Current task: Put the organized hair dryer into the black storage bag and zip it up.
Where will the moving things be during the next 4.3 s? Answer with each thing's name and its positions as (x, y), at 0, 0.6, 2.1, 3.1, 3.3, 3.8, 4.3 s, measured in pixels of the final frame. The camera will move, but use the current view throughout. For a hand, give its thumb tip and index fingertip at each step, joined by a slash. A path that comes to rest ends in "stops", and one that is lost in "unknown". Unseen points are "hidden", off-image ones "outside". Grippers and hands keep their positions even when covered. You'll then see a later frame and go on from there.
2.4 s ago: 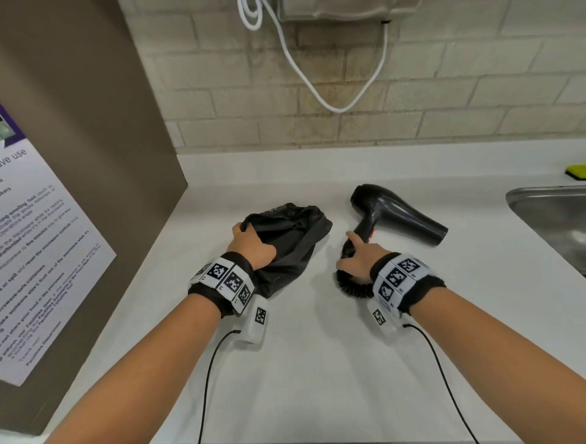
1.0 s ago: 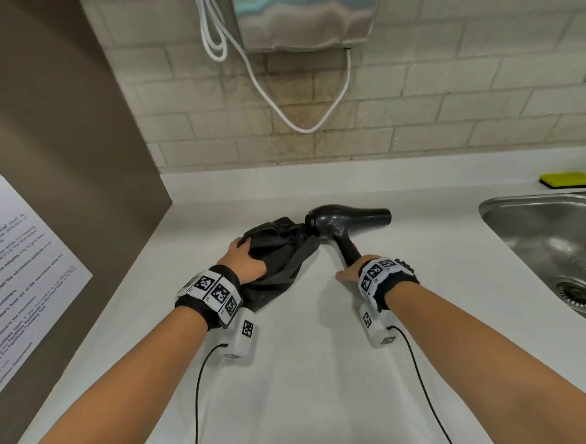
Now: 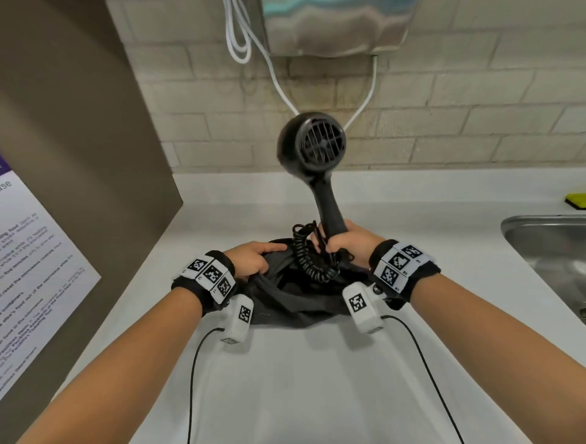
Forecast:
black hair dryer with coiled cord: (318, 179) (287, 236) (298, 239) (309, 235) (302, 240) (284, 244) (279, 232)
black zippered storage bag: (293, 295) (283, 294) (291, 283) (302, 278) (298, 280) (285, 270) (283, 255)
left hand: (259, 272)/(290, 248) (240, 263)/(259, 241) (237, 211)/(272, 196) (310, 221)/(309, 191) (295, 242)/(295, 197) (264, 231)/(259, 200) (255, 214)/(245, 188)
right hand: (321, 253)/(321, 245) (331, 288)/(315, 281) (331, 280)/(319, 269) (327, 277)/(313, 263) (319, 283)/(306, 262) (336, 314)/(323, 274) (342, 283)/(345, 274)

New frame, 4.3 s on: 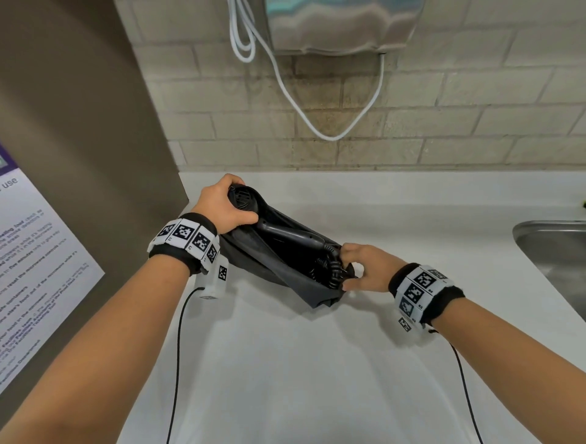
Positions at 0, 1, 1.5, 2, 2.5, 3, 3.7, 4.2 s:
black hair dryer with coiled cord: (279, 233) (245, 199) hidden hidden hidden hidden hidden hidden
black zippered storage bag: (282, 256) (300, 237) (314, 234) (310, 242) (294, 237) (283, 238) (288, 251) (284, 252)
left hand: (255, 214)/(246, 187) (245, 206)/(250, 184) (249, 180)/(244, 193) (259, 186)/(253, 197) (247, 198)/(249, 185) (253, 198)/(251, 186) (268, 206)/(277, 193) (268, 213)/(274, 201)
right hand: (342, 286)/(345, 278) (379, 207)/(375, 198) (389, 184)/(394, 163) (355, 202)/(356, 196) (331, 192)/(321, 192) (302, 202)/(310, 209) (270, 206)/(283, 227) (278, 218)/(283, 230)

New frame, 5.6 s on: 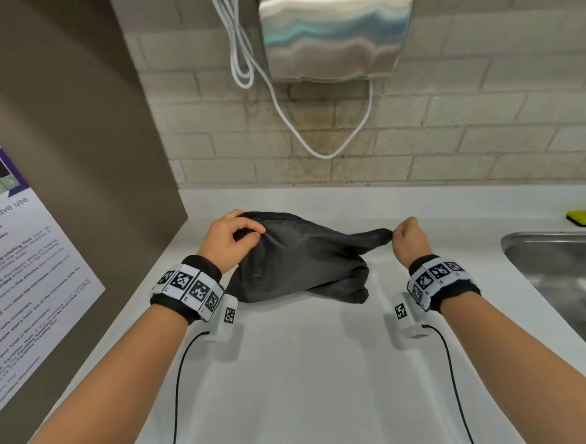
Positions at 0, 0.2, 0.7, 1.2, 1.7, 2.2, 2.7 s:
black zippered storage bag: (300, 259) (297, 256) (316, 254) (323, 246) (323, 233) (324, 239) (330, 241)
left hand: (256, 234)/(265, 230) (256, 240)/(266, 225) (251, 219)/(263, 204) (269, 207)/(280, 199) (275, 199)/(284, 191) (285, 206)/(278, 195) (304, 231)/(282, 203)
right hand: (397, 229)/(397, 229) (372, 244)/(370, 240) (396, 197)/(395, 190) (388, 202)/(375, 207) (375, 204)/(369, 194) (367, 213)/(367, 205) (359, 226)/(361, 214)

